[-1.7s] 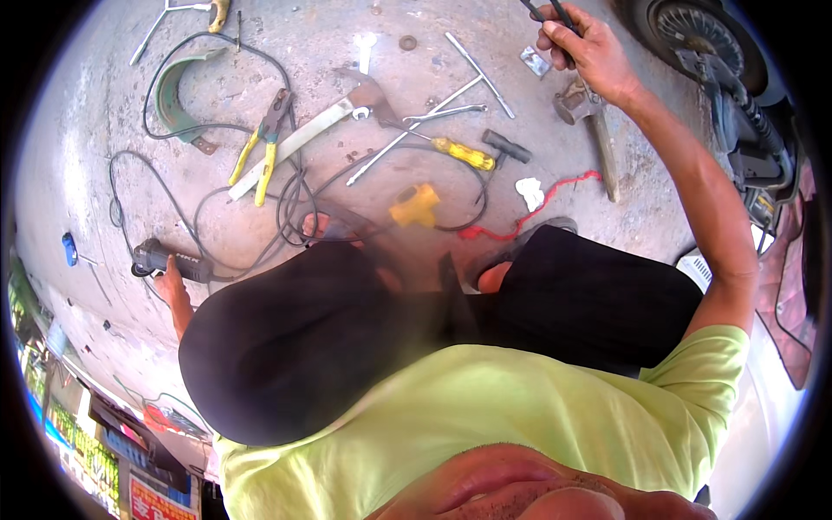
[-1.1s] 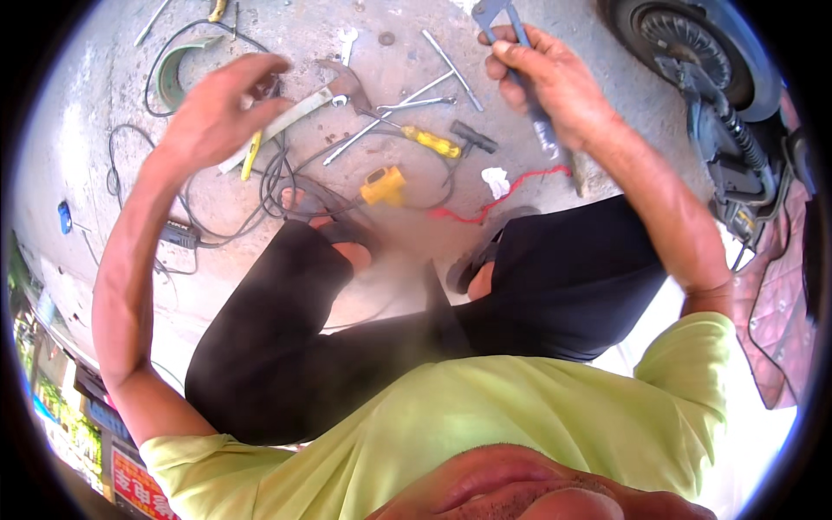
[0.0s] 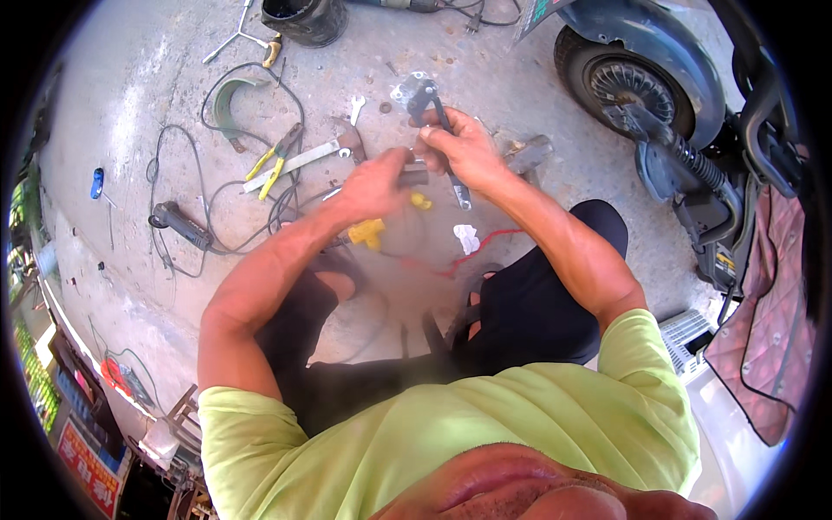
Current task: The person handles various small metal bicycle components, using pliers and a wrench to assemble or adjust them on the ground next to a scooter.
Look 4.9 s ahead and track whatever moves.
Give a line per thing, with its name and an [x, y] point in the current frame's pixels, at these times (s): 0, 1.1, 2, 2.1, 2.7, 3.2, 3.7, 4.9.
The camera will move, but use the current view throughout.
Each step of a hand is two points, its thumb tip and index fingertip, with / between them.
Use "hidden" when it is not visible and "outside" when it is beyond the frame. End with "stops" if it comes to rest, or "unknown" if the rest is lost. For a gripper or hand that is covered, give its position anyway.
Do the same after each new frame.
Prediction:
black metal lever bracket with silver plate: [437, 120] [346, 158] [355, 151] [346, 155] [336, 174] [338, 165] [360, 153] [425, 121]
black T-handle screwdriver: [411, 174] [262, 196] [256, 179] [258, 184] [277, 186] [267, 183] [251, 182] [297, 160]
left hand: [408, 190]/[410, 162] [274, 203]/[260, 192] [266, 185]/[257, 175] [267, 188]/[255, 175] [285, 191]/[275, 178] [278, 186]/[269, 174] [263, 184]/[259, 177] [357, 199]/[358, 192]
right hand: [422, 132]/[416, 129] [331, 171]/[330, 175] [335, 154]/[334, 165] [325, 162]/[325, 175] [323, 192]/[326, 197] [324, 180]/[325, 193] [348, 165]/[344, 172] [402, 99]/[400, 105]

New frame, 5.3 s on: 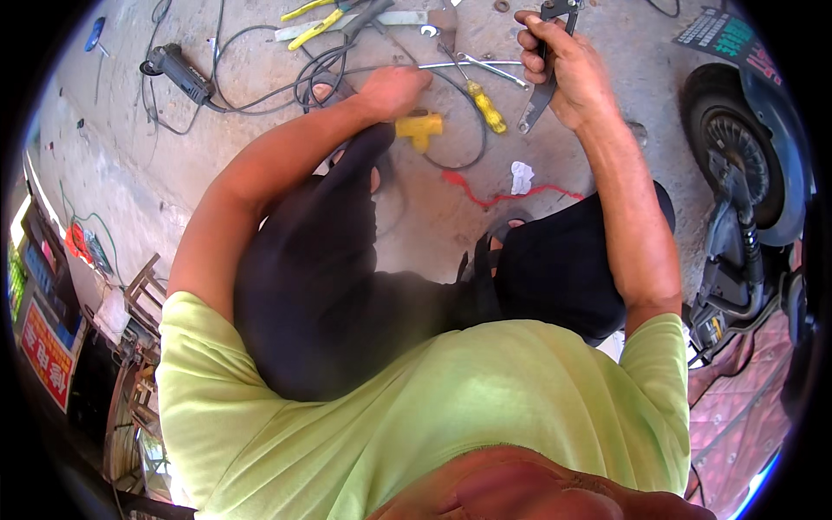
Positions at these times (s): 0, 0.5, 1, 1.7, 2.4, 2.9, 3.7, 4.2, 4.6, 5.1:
black metal lever bracket with silver plate: [551, 45] [537, 35] [514, 37] [502, 44] [508, 44] [509, 42] [508, 37] [494, 40] [556, 23] [535, 33]
small rusty bolt: hidden [490, 3] [466, 9] [460, 8] [469, 13] [465, 10] [472, 8] [463, 6] [471, 20] [487, 31]
left hand: [420, 96]/[423, 82] [477, 6]/[475, 7] [457, 12]/[453, 17] [459, 13]/[453, 6] [464, 17]/[472, 10] [455, 10]/[466, 12] [470, 13]/[466, 0] [448, 16]/outside [468, 25]/[480, 14] [477, 34]/[490, 23]
right hand: [531, 19]/[516, 18] [503, 42]/[488, 42] [481, 51]/[466, 49] [474, 64]/[464, 62] [478, 63]/[465, 69] [477, 60]/[461, 68] [481, 56]/[465, 58] [484, 56]/[473, 43] [516, 27]/[514, 28] [499, 35]/[484, 41]

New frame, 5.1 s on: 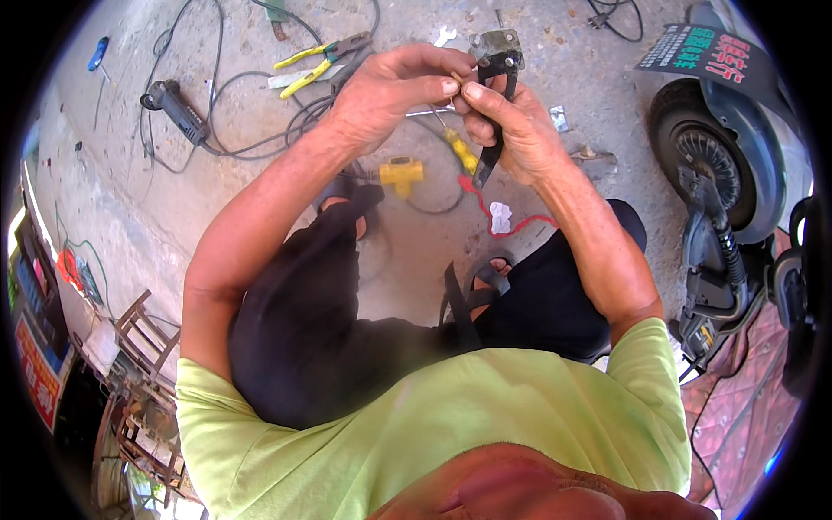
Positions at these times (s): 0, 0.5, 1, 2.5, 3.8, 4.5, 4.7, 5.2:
black metal lever bracket with silver plate: [495, 86] [483, 94] [523, 104] [513, 69] stops
claw hammer with pale flat handle: [318, 77] [318, 77] [318, 77] [379, 44] [341, 21] stops
small rusty bolt: [459, 82] [411, 36] [381, 62] [473, 53] [437, 51] [421, 41] [422, 42] [416, 46]
left hand: [450, 86]/[462, 74] [406, 40]/[414, 37] [372, 62]/[372, 59] [399, 53]/[404, 36] [408, 57]/[413, 55] [404, 38]/[418, 41] [407, 40]/[417, 40] [401, 49]/[409, 42]
right hand: [469, 85]/[457, 91] [467, 102]/[474, 83] [526, 117]/[533, 101] [476, 60]/[479, 56] [440, 56]/[446, 45] [429, 50]/[434, 42] [427, 49]/[433, 43] [422, 51]/[423, 52]

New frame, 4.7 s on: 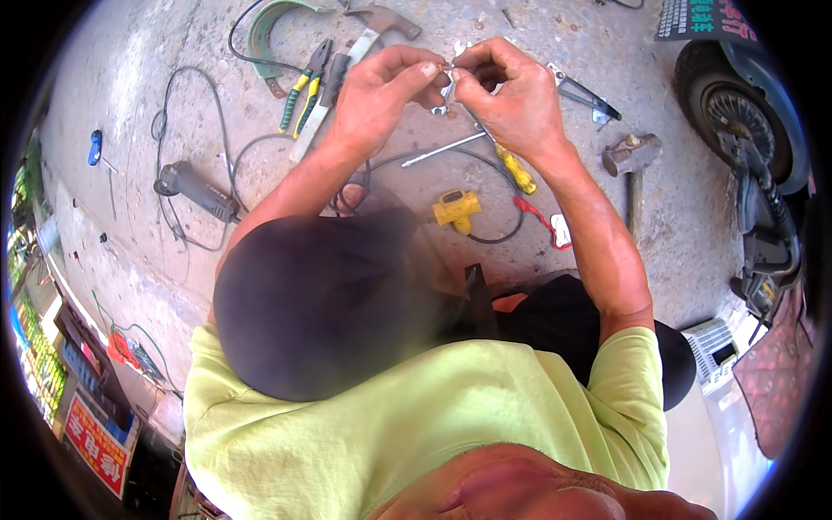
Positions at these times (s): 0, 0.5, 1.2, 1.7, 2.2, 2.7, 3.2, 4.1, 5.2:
small rusty bolt: [449, 68] [444, 73] [437, 65] [445, 70] [443, 70] [443, 65] [493, 47] [500, 66] [463, 77]
left hand: [433, 69]/[441, 66] [429, 80]/[434, 70] [421, 71]/[425, 58] [432, 78]/[436, 66] [428, 77]/[438, 63] [429, 75]/[431, 53] [418, 92]/[417, 83] [402, 79]/[404, 70] [445, 71]/[460, 72]
right hand: [457, 75]/[460, 65] [453, 78]/[452, 78] [450, 65]/[439, 76] [456, 62]/[445, 82] [456, 57]/[443, 93] [455, 54]/[443, 90] [504, 50]/[489, 56] [507, 77]/[500, 68] [471, 84]/[471, 73]

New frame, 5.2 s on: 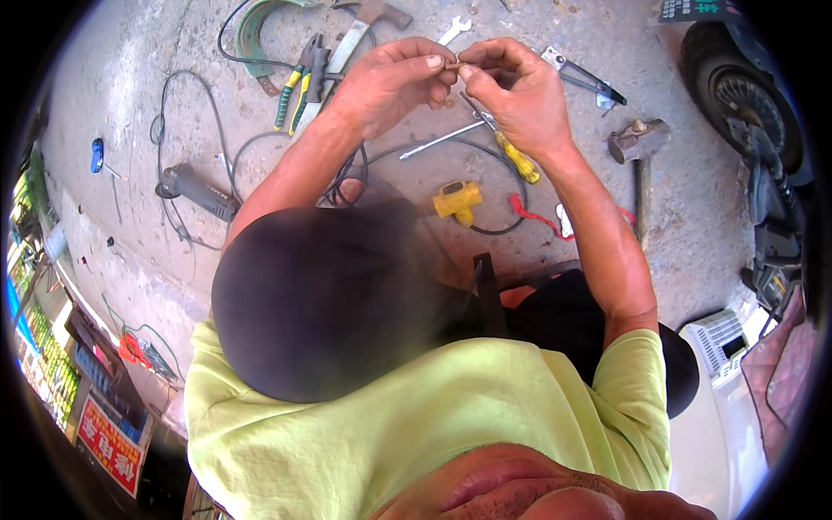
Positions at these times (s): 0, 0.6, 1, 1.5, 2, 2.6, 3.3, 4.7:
small rusty bolt: [455, 65] [454, 62] [450, 64] [443, 62] [449, 61] [454, 65] [445, 66] [434, 70]
left hand: [435, 59]/[452, 60] [434, 59]/[450, 59] [437, 69]/[444, 61] [426, 70]/[433, 57] [432, 74]/[439, 56] [441, 79]/[440, 61] [433, 78]/[435, 65] [424, 65]/[432, 85]
right hand: [464, 72]/[463, 60] [466, 69]/[468, 59] [459, 71]/[464, 58] [456, 64]/[452, 71] [457, 52]/[448, 74] [464, 51]/[451, 87] [458, 61]/[451, 95] [443, 71]/[452, 71]

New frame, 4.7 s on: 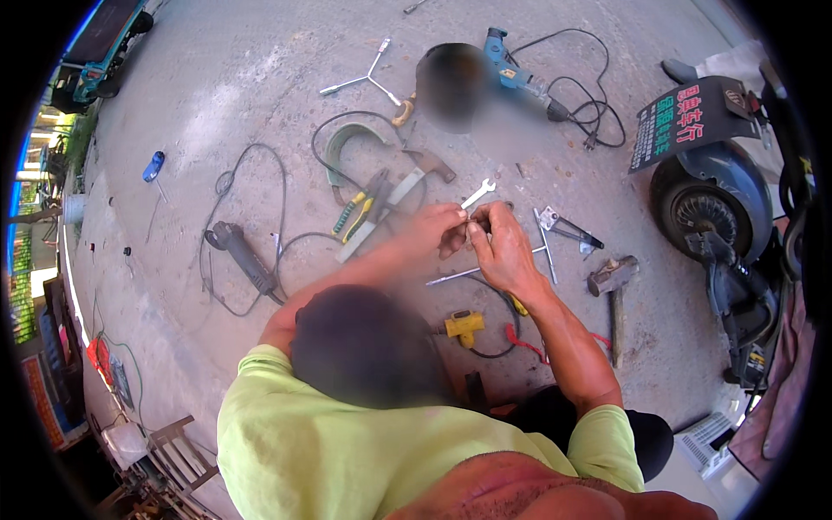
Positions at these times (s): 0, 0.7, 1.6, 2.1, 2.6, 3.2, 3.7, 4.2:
small rusty bolt: [468, 218] [474, 169] hidden hidden hidden hidden hidden hidden
black cylindrical can: [451, 86] [451, 86] [453, 88] [475, 92] [476, 91] [471, 91] [464, 90] [473, 92]
left hand: [462, 214]/[464, 229] [436, 196]/[438, 211] [454, 200]/[452, 214] [455, 203]/[455, 216] [444, 202]/[442, 218] stops
right hand: [475, 220]/[480, 221] [477, 173]/[481, 166] [457, 66]/[463, 64] [467, 74]/[475, 82] [469, 72]/[483, 82] [463, 77]/[473, 88] [457, 80]/[464, 91] [468, 75]/[472, 83]

